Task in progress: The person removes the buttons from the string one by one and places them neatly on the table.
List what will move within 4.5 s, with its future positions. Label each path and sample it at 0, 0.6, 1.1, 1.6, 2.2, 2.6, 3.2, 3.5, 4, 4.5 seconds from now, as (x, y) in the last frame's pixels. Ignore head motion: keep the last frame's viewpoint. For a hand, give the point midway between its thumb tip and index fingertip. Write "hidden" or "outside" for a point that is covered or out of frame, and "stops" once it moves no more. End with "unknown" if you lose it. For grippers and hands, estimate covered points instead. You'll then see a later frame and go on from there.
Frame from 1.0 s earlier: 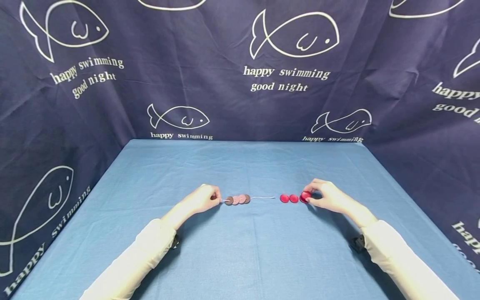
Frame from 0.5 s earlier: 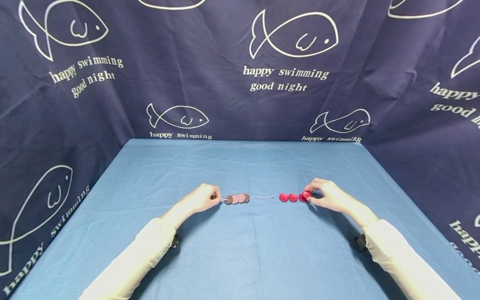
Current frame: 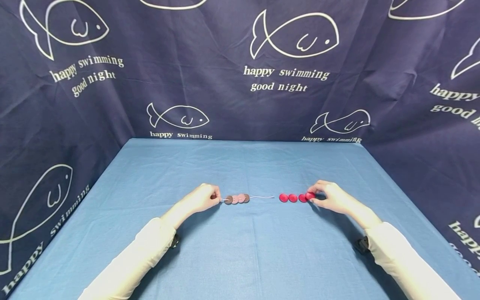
right hand: (315, 197) (317, 199) (318, 200) (318, 201) (318, 199) (317, 199) (309, 197) (303, 195) (296, 193) (287, 192)

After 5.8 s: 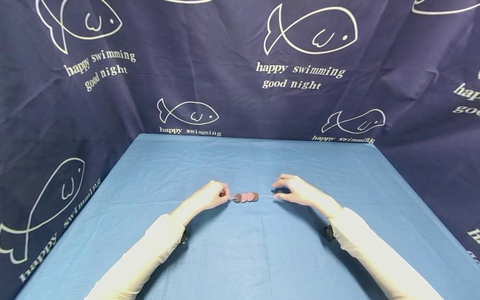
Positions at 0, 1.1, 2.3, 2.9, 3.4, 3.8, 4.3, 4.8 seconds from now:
right hand: (278, 193) (265, 196) (258, 201) (256, 201) (258, 200) (259, 198) (261, 198) (264, 198)

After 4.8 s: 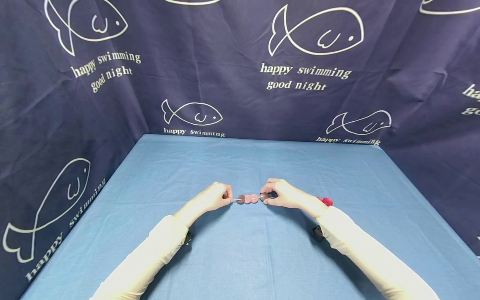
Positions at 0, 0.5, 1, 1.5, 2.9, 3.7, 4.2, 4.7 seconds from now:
brown button: (263, 197) (268, 196) (271, 196) (275, 195) (283, 196) (287, 196) (289, 195) (291, 195)
right hand: (268, 200) (272, 199) (274, 198) (278, 197) (286, 198) (291, 197) stops

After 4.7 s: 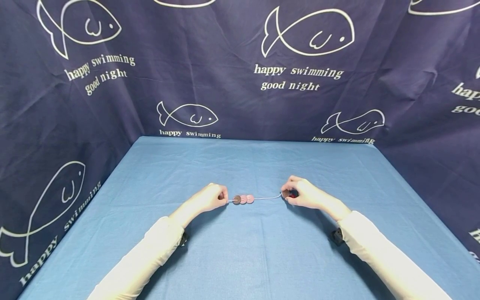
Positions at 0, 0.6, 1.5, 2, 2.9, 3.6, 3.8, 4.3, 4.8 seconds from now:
brown button: (286, 194) (288, 195) (292, 195) (295, 195) (300, 196) (303, 195) (304, 194) (307, 195) (311, 195)
right hand: (289, 196) (291, 196) (296, 196) (299, 196) (304, 196) (307, 195) (308, 195) (312, 195) (316, 195)

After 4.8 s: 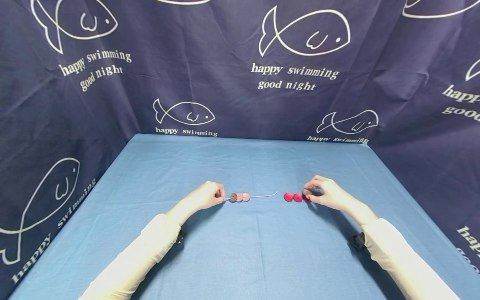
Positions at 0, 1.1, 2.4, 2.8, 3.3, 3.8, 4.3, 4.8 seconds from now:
brown button: (307, 193) (313, 195) (320, 197) (323, 197) (325, 197) stops
right hand: (312, 193) (317, 196) (324, 198) (328, 198) (331, 200) stops

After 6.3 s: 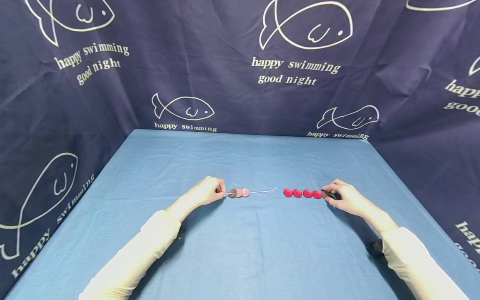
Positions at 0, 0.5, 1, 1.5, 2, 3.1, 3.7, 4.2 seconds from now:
right hand: (330, 195) (329, 192) (323, 190) (316, 188) (307, 186) (287, 184) (277, 184) (268, 186)

